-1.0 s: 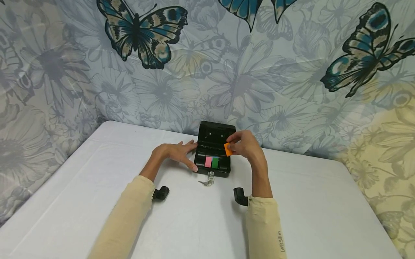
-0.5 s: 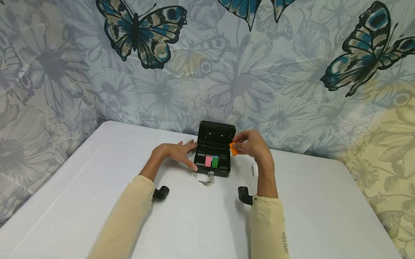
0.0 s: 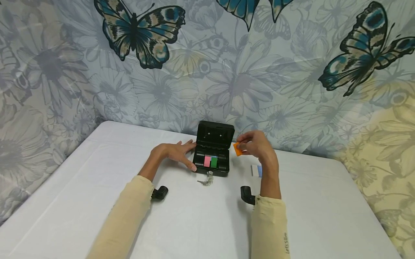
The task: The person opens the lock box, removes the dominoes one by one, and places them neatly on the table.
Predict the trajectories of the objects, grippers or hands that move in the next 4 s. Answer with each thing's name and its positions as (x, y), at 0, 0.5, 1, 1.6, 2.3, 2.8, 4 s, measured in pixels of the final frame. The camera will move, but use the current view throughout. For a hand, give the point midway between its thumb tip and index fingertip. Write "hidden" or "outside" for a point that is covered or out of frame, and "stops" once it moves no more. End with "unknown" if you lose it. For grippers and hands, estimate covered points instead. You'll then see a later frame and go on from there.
orange domino: (238, 149) (246, 151) (254, 153) (265, 161) (269, 170) (267, 171) (266, 172)
right hand: (243, 145) (251, 147) (259, 149) (270, 158) (275, 168) (275, 169) (273, 166)

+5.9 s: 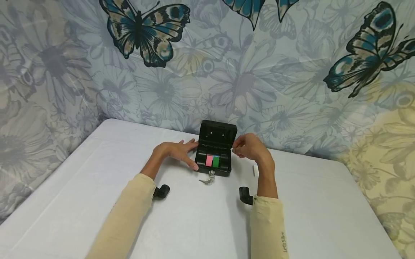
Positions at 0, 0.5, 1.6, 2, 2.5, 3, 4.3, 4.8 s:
green domino: (216, 162) (216, 162) (216, 162) (216, 162) (216, 162) (216, 162) (218, 156) (221, 154)
right hand: (239, 150) (235, 148) (221, 151) (221, 153) (225, 159) (224, 160) (226, 154) (227, 151)

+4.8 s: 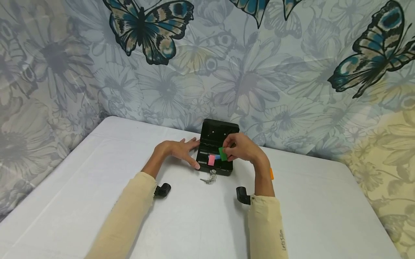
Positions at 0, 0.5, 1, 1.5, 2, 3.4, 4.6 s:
green domino: (223, 154) (226, 152) (233, 151) (246, 151) (259, 153) (277, 174) (275, 175)
right hand: (229, 151) (234, 149) (240, 148) (252, 147) (265, 149) (285, 169) (284, 171)

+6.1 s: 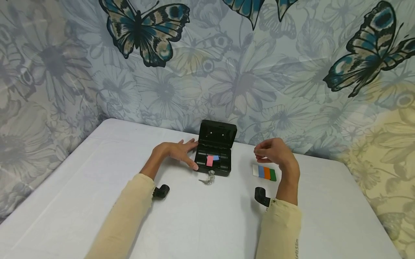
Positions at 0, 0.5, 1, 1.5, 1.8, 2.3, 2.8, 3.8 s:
right hand: (261, 151) (255, 149) (249, 150) (242, 150) (236, 150) (225, 152) (219, 155) (218, 160)

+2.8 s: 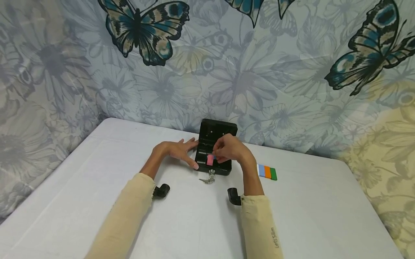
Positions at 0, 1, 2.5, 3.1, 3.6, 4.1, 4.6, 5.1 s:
pink domino: (210, 160) (210, 159) (214, 152) (216, 151) (218, 149) (220, 148) (223, 148) (226, 148)
right hand: (219, 154) (218, 159) (220, 149) (222, 148) (225, 146) (227, 144) (231, 144) (234, 144)

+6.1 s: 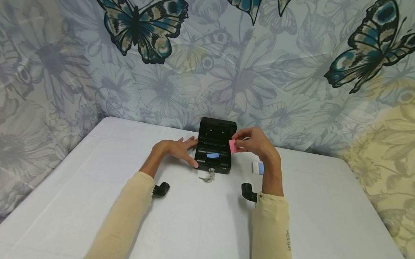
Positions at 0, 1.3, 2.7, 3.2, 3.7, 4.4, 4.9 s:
pink domino: (233, 146) (250, 147) (270, 157) (280, 167) (281, 172) stops
right hand: (240, 142) (257, 143) (277, 152) (287, 165) stops

